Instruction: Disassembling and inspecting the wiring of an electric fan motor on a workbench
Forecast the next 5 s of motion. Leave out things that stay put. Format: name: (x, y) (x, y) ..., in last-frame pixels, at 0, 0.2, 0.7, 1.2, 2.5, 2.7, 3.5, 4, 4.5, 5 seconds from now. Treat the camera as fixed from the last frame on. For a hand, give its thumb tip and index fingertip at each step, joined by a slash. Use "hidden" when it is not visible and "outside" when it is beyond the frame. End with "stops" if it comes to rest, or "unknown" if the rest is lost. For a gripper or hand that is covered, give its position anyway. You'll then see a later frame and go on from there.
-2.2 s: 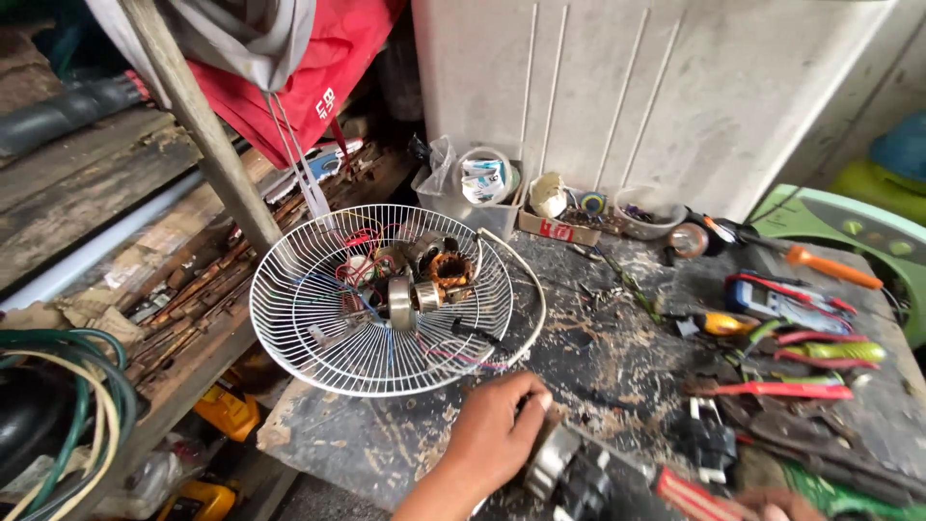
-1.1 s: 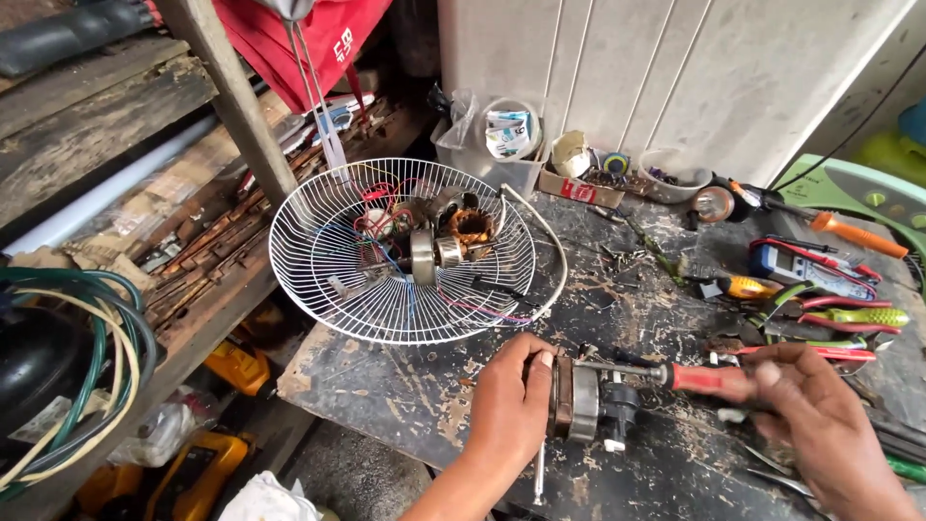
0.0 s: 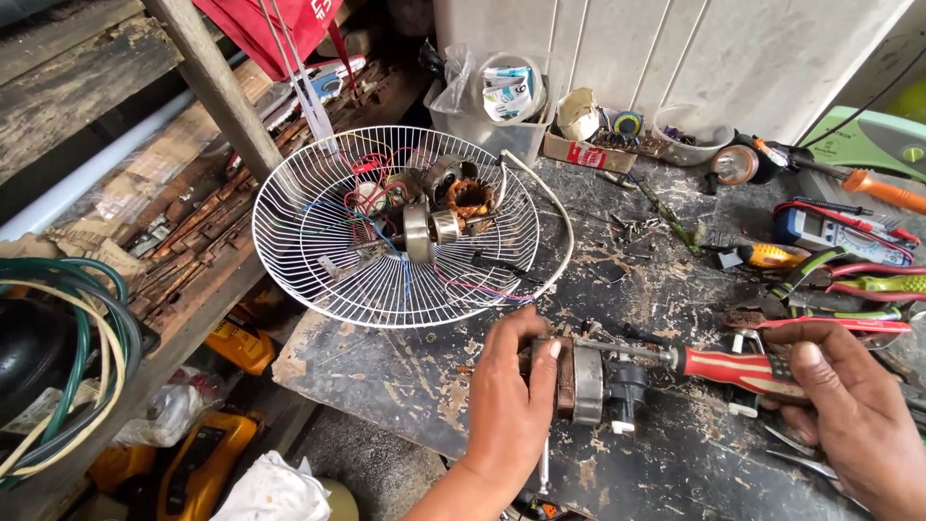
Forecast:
metal fan motor with black gearbox: (587, 384) (586, 384) (589, 385) (590, 389) (590, 387) (590, 387) (597, 387) (590, 372) (643, 392) (606, 436)
screwdriver with stars-and-stripes handle: (719, 366) (717, 365) (716, 363) (723, 369) (722, 374) (724, 367) (778, 351) (794, 324) (786, 329) (786, 329)
left hand: (550, 344)/(548, 330) (549, 349)/(554, 335) (552, 350)/(560, 334) (554, 349)/(567, 340) (558, 348)/(570, 331) (556, 348)/(570, 334) (568, 353)/(580, 340) (647, 401)/(563, 370) (666, 453)/(607, 362) (593, 492)/(587, 426)
right hand: (798, 339)/(768, 338) (789, 343)/(771, 343) (788, 349)/(783, 334) (780, 387)/(780, 353) (808, 352)/(757, 357) (791, 363)/(774, 348) (841, 373)/(847, 350) (817, 357)/(846, 330) (738, 477)/(669, 375) (629, 490)/(630, 409)

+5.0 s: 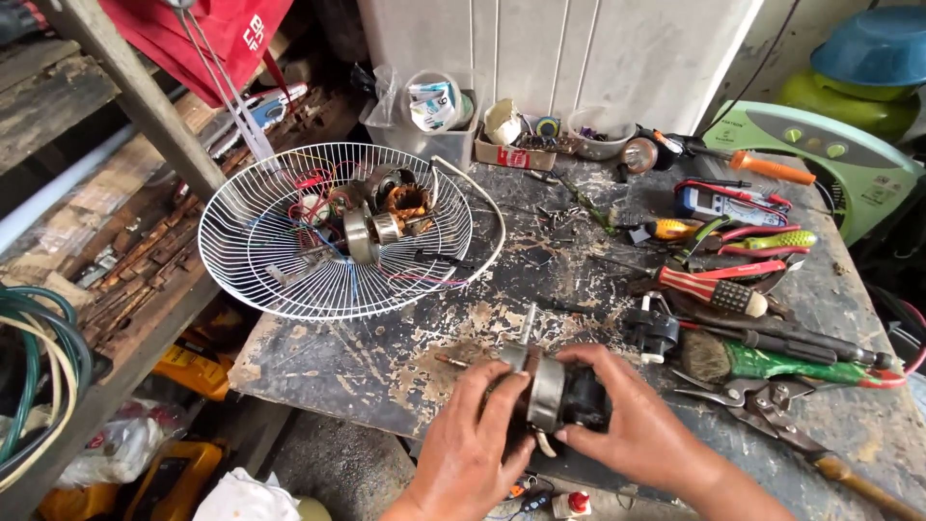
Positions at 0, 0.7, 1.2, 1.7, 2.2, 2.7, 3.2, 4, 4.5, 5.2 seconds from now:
metal fan motor with black gearbox: (546, 394) (555, 387) (545, 385) (533, 374) stops
screwdriver with stars-and-stripes handle: (689, 284) (689, 284) (701, 270) (692, 286) (690, 310) (690, 339) (690, 374) (701, 347) (725, 334) (716, 317)
small worn paintbrush: hidden hidden hidden hidden hidden hidden (648, 216) (648, 216) (648, 216) (671, 211)
red-handled pliers: (731, 272) (731, 272) (715, 265) (699, 257) (687, 263) stops
left hand: (532, 439)/(518, 378) (568, 401)/(530, 347) (567, 407)/(523, 338) (542, 297)/(517, 265) (534, 203)/(555, 209) (527, 208)/(541, 216) (556, 208)/(561, 209) (584, 232)/(605, 208) (606, 227)/(620, 201) (638, 214)/(639, 214)
right hand: (563, 433)/(558, 362) (667, 320)/(687, 278) (715, 296)/(721, 255) (711, 309)/(714, 274) (709, 340)/(712, 300) (709, 371)/(711, 330) (725, 379)/(707, 366) (722, 379)/(719, 338) (745, 361)/(751, 330) (731, 341)/(730, 314)

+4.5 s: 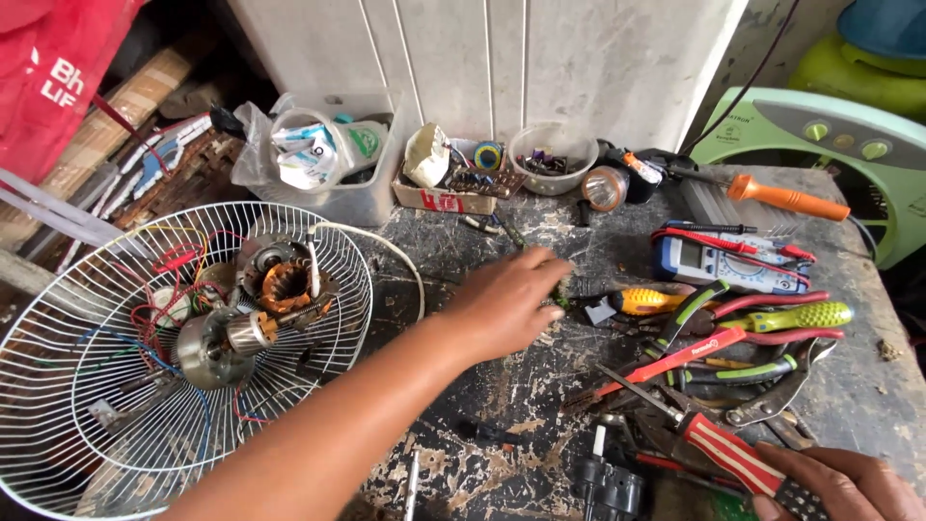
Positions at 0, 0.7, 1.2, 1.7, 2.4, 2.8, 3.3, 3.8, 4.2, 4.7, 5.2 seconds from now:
screwdriver with stars-and-stripes handle: (728, 452) (711, 438) (702, 439) (700, 437) (704, 435) (701, 433) (685, 428) (705, 450) stops
small worn paintbrush: (615, 285) (642, 285) (667, 296) (659, 313) stops
thin metal bolt: hidden hidden hidden hidden hidden (544, 344) (549, 411) outside outside outside outside
left hand: (551, 313)/(572, 271) (594, 294)/(597, 291) (647, 308)/(661, 297) (524, 310)/(546, 324) (520, 331)/(509, 333) (525, 345)/(518, 343) (527, 377)/(518, 380) outside outside outside outside
right hand: (757, 494)/(764, 446) (733, 476)/(732, 432) (724, 478)/(720, 427) (720, 481)/(716, 425) (716, 478)/(717, 420) (707, 471)/(716, 418) (681, 477)/(684, 445) outside outside outside outside

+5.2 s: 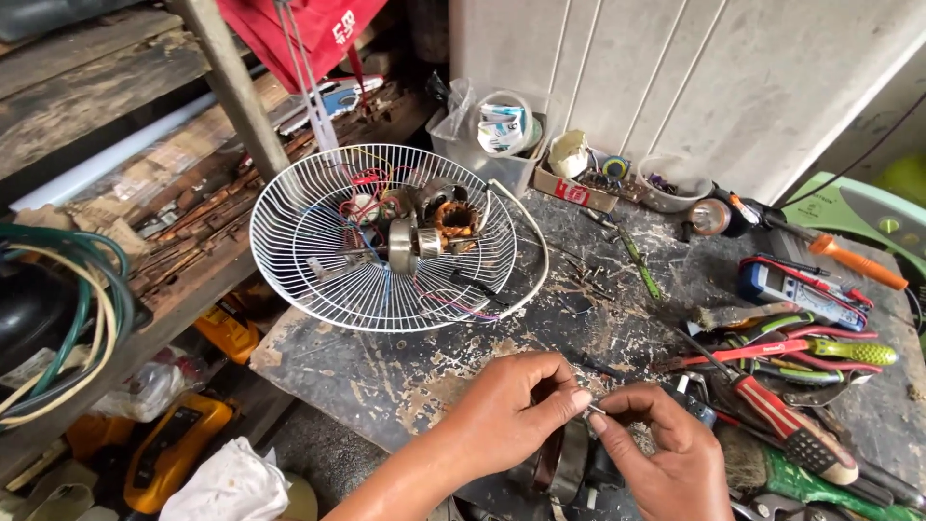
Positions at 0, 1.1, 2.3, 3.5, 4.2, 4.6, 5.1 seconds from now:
thin metal bolt: (593, 408) (581, 412) (562, 408) (570, 412) (571, 414) (578, 416) hidden
left hand: (589, 394)/(570, 408) (548, 391)/(540, 403) (537, 400)/(546, 401) (536, 400)/(551, 406) (530, 404)/(546, 405) stops
right hand: (600, 416)/(604, 410) (594, 419)/(593, 422) (582, 438)/(565, 420) (590, 426)/(583, 424) (588, 419)/(577, 420) (595, 422)/(584, 422) (595, 453)/(576, 413)

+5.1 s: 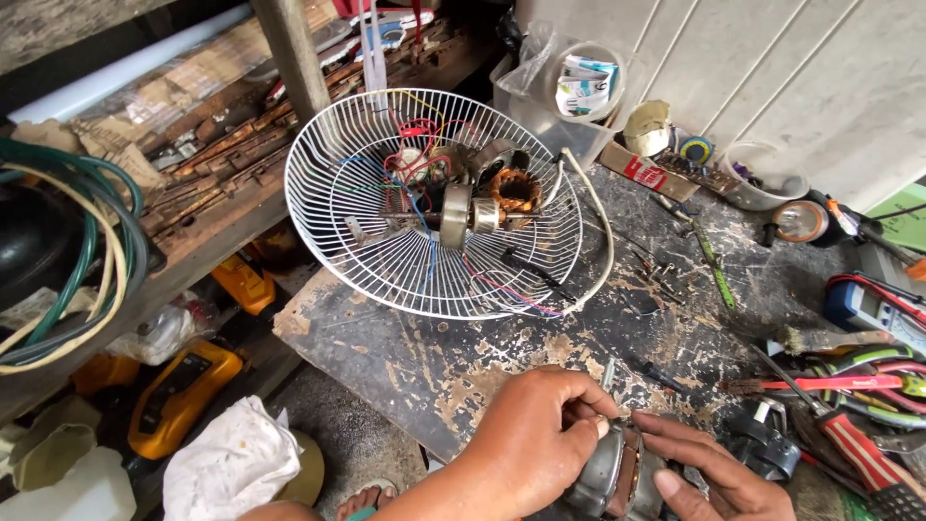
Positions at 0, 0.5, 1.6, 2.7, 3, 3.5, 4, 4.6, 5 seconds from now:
metal fan motor with black gearbox: (631, 475) (624, 482) (623, 484) (621, 477) (632, 480) (635, 481) (628, 482) (619, 481) (603, 477)
screwdriver with stars-and-stripes handle: (859, 450) (859, 450) (859, 450) (859, 450) (846, 443) (830, 491) (775, 502) (786, 510) outside
left hand: (601, 424)/(618, 423) (621, 426)/(616, 432) (614, 426)/(613, 429) (613, 426)/(615, 421) (611, 427)/(614, 422) (607, 431)/(614, 428) (601, 426)/(607, 426) (595, 423)/(603, 421) (583, 420)/(589, 421)
right hand: (659, 482)/(640, 433) (654, 481)/(629, 433) (652, 479)/(630, 439) (667, 484)/(651, 433) (847, 462)/(886, 426) outside/(837, 466) outside/(779, 480) outside/(791, 486) outside

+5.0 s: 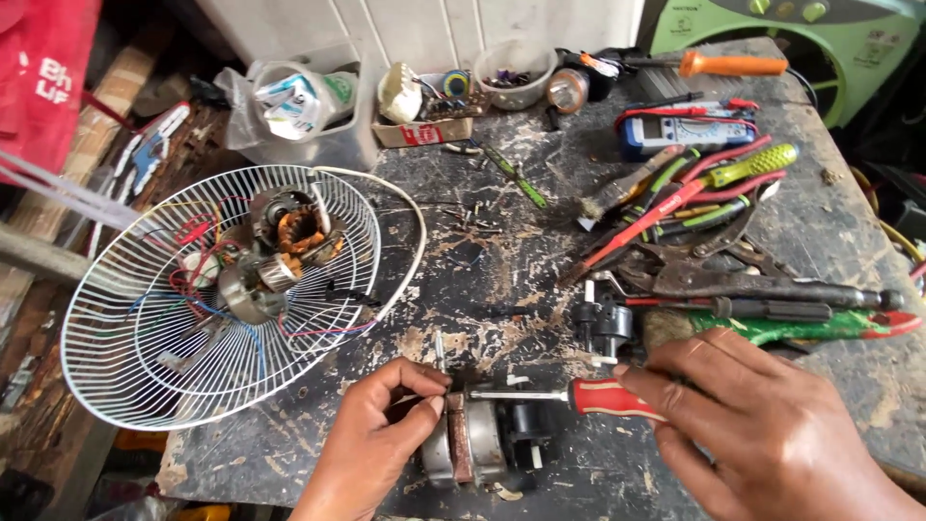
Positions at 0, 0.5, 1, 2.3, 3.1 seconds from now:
screwdriver with stars-and-stripes handle: (611, 398) (638, 399) (618, 422) (612, 399) (630, 369)
right hand: (656, 414)/(623, 378) (660, 411)/(632, 384) (649, 467)/(631, 427) (663, 422)/(642, 376) (684, 330)/(673, 316)

